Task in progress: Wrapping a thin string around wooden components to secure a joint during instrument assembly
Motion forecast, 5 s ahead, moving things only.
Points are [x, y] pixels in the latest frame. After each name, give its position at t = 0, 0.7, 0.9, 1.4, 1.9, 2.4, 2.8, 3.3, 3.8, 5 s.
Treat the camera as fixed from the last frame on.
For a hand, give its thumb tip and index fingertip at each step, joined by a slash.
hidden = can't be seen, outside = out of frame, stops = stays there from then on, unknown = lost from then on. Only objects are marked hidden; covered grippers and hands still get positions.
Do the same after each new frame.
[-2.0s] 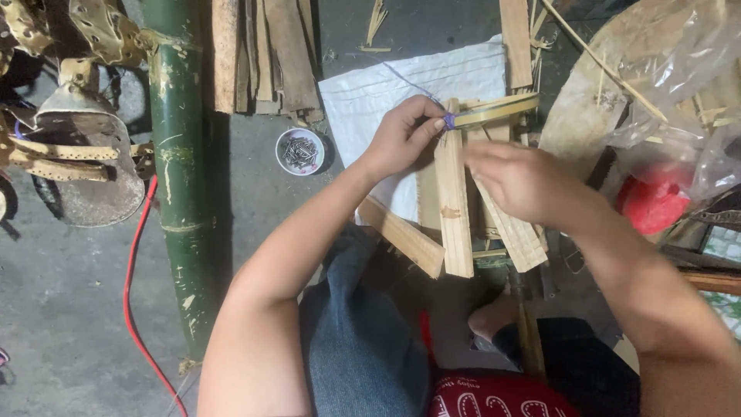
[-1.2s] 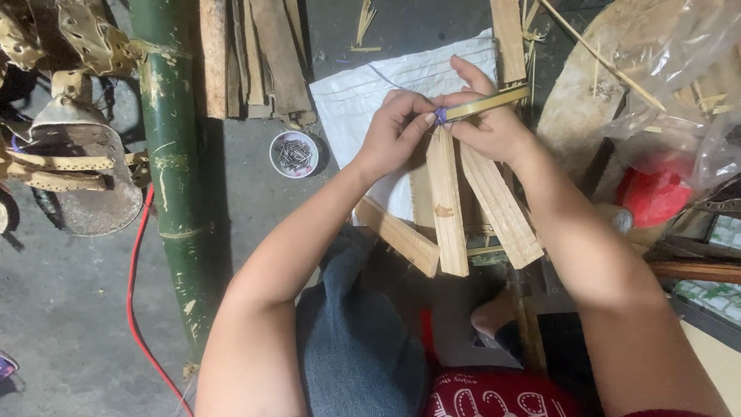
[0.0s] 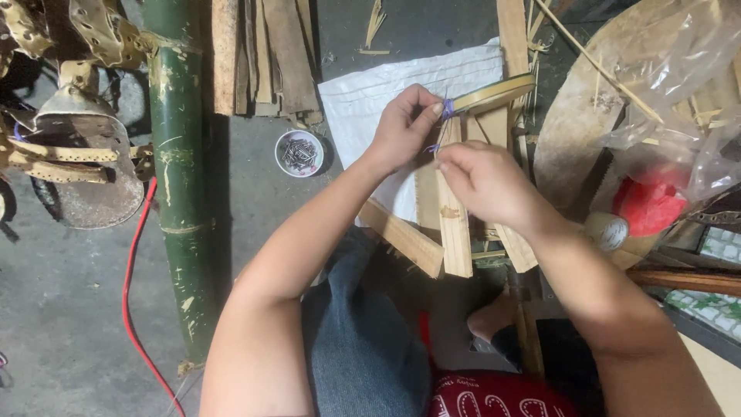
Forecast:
bamboo strip hoop: [490, 96] [471, 114] [466, 119] [466, 115] [465, 121] [490, 115] [485, 112] [485, 97] [486, 96] [527, 102]
thin purple string: [447, 111] [442, 119] [449, 115] [448, 110] [449, 119] [447, 123] [443, 120] [441, 111] [442, 110] [447, 132]
left hand: [440, 104]/[441, 104] [437, 114]/[435, 124] [439, 114]/[439, 124] [443, 116]/[444, 117] [443, 122]/[448, 120] [441, 127]/[446, 122] [437, 122]/[440, 119] [434, 112]/[437, 109] [439, 107]/[443, 100] [443, 117]/[449, 114]
right hand: [445, 165]/[436, 162] [453, 99]/[449, 108] [436, 68]/[432, 76] [438, 63]/[443, 71] [444, 70]/[439, 53] [472, 135]/[458, 107] [445, 120]/[429, 103] [445, 122]/[449, 103] [447, 176]/[448, 174] [439, 87]/[434, 104]

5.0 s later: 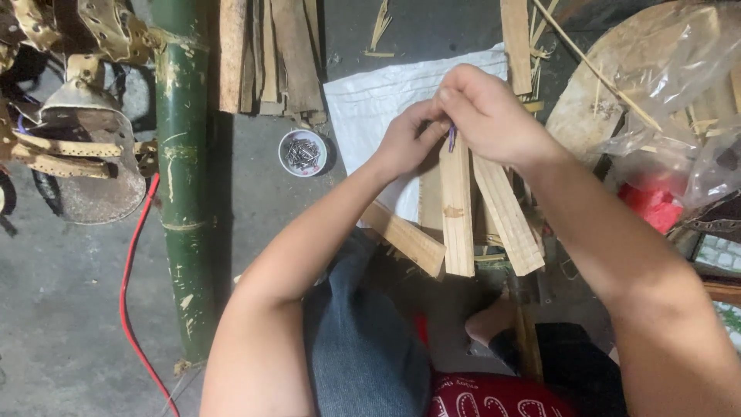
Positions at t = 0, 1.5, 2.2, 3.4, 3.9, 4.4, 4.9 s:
bamboo strip hoop: [530, 107] [491, 116] [489, 113] [517, 108] [504, 111] stops
thin purple string: [452, 134] [447, 125] [445, 122] [441, 116] [442, 113] [444, 112] [437, 114]
left hand: [448, 119]/[453, 117] [446, 103]/[442, 118] [442, 105]/[446, 112] [439, 107]/[445, 112] [439, 110]/[446, 112] [443, 110]/[447, 109] [437, 102]/[442, 112]
right hand: [445, 90]/[440, 106] [467, 94]/[463, 54] [456, 161]/[454, 160] [449, 126]/[447, 121] [444, 122]/[453, 127] [446, 123]/[457, 126] [439, 124]/[447, 121]

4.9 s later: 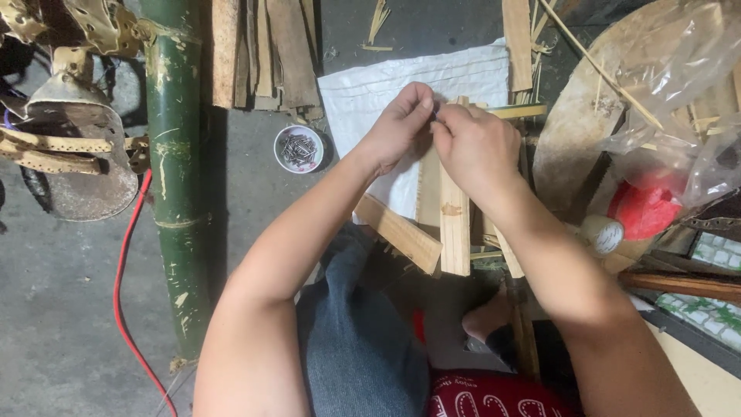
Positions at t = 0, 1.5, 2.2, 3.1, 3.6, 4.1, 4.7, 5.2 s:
bamboo strip hoop: [502, 112] [448, 122] [495, 115] [516, 107] [475, 121] [443, 120] [470, 120] [463, 120]
thin purple string: [435, 111] [453, 118] stops
left hand: [435, 99]/[441, 109] [444, 122]/[449, 120] [451, 131]/[446, 128] [444, 127]/[453, 114] [445, 130]/[455, 112] [452, 132]/[453, 114] [443, 124]/[449, 114] [451, 119]/[456, 112]
right hand: [437, 121]/[445, 119] [464, 100]/[460, 107] [423, 141]/[410, 141] [438, 124]/[426, 122] [487, 110]/[485, 107] [461, 102]/[456, 96] [478, 128]/[472, 125] [478, 123]/[473, 121]

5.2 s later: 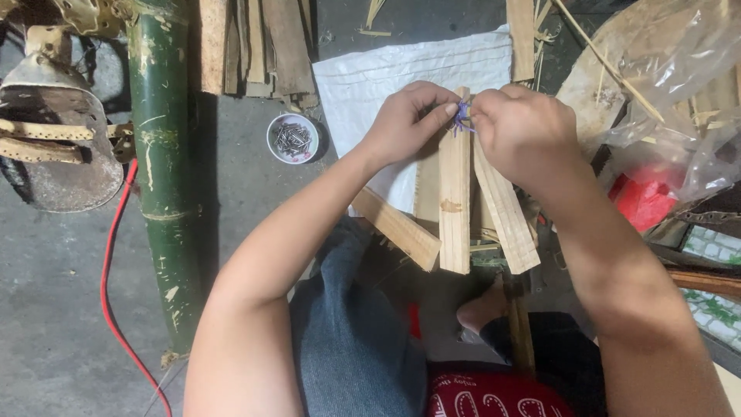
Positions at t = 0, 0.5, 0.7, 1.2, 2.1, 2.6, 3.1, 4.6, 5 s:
bamboo strip hoop: [467, 111] [448, 110] [448, 111] [446, 112] [466, 116] [467, 119] [463, 120] [465, 117] [458, 113]
left hand: [455, 110]/[460, 102] [458, 120]/[462, 106] [457, 120]/[462, 107] [456, 120]/[462, 109] [455, 120]/[462, 108] [452, 124]/[460, 113] [452, 120]/[454, 108] [449, 118]/[442, 116] [433, 111]/[434, 111]
right hand: [482, 114]/[477, 112] [482, 108]/[474, 110] [481, 108]/[475, 111] [473, 111]/[476, 108] [470, 98]/[468, 109] [472, 101]/[472, 115] [470, 99]/[469, 114] [468, 111]/[464, 107] [461, 117]/[458, 103]

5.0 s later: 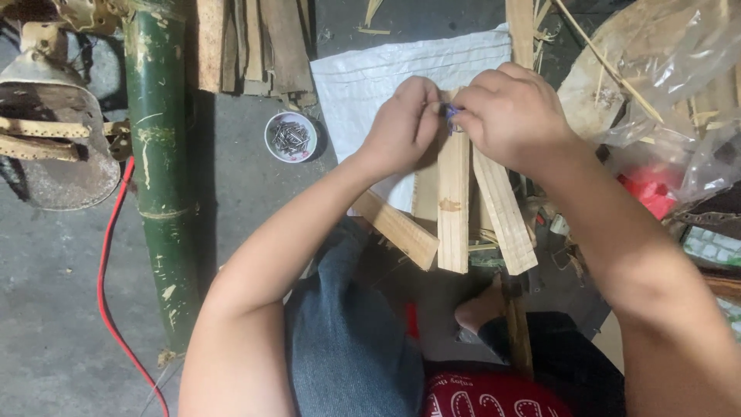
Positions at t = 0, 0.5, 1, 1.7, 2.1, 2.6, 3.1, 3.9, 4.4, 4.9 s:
bamboo strip hoop: [456, 111] [467, 114] [464, 114] [538, 106] [497, 108] [500, 109] [501, 108] [495, 106] [469, 110] [470, 112]
left hand: [431, 109]/[433, 109] [452, 124]/[458, 100] [453, 119]/[439, 117] [452, 116]/[451, 115] [449, 112]/[459, 105] [463, 106]/[460, 111] [461, 109]/[463, 111] [435, 115]/[436, 110] [445, 112]/[455, 105] [448, 107]/[459, 107]
right hand: [460, 115]/[456, 101] [465, 92]/[459, 95] [449, 93]/[449, 95] [453, 109]/[442, 117] [474, 132]/[462, 132] [448, 155]/[443, 158] [435, 162]/[430, 162] [490, 124]/[483, 118] [498, 108]/[483, 113] [484, 101]/[478, 101]

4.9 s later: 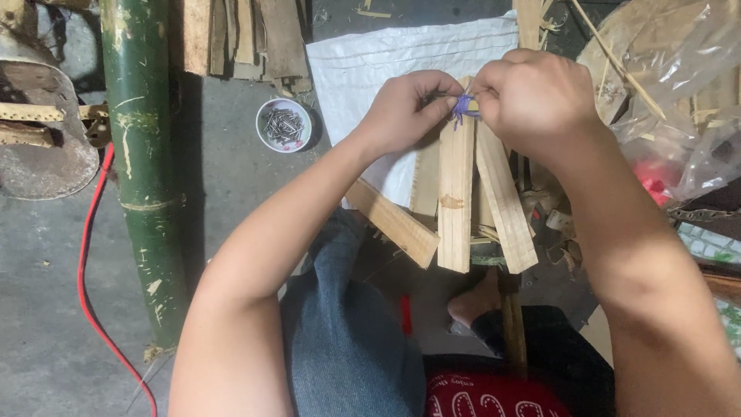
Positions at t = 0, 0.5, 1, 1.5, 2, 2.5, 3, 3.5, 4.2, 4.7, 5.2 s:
bamboo strip hoop: [474, 107] [471, 106] [469, 106] [465, 110] [473, 106] [477, 102] [476, 102] [473, 104] [470, 101] [448, 101] [448, 102]
left hand: [452, 101]/[463, 101] [450, 96]/[462, 100] [450, 93]/[461, 100] [455, 95]/[461, 101] [428, 62]/[428, 71] [465, 104]/[459, 86] [460, 104]/[457, 97] [462, 112]/[465, 87] [447, 107]/[453, 88] [437, 112]/[434, 105] [436, 112]/[436, 111]
right hand: [488, 96]/[482, 94] [486, 94]/[484, 99] [484, 94]/[482, 103] [468, 100]/[480, 104] [463, 72]/[461, 78] [458, 68]/[458, 69] [463, 64]/[465, 62] [468, 74]/[462, 74] [476, 79]/[468, 74] [471, 102]/[474, 95] [483, 92]/[484, 97]

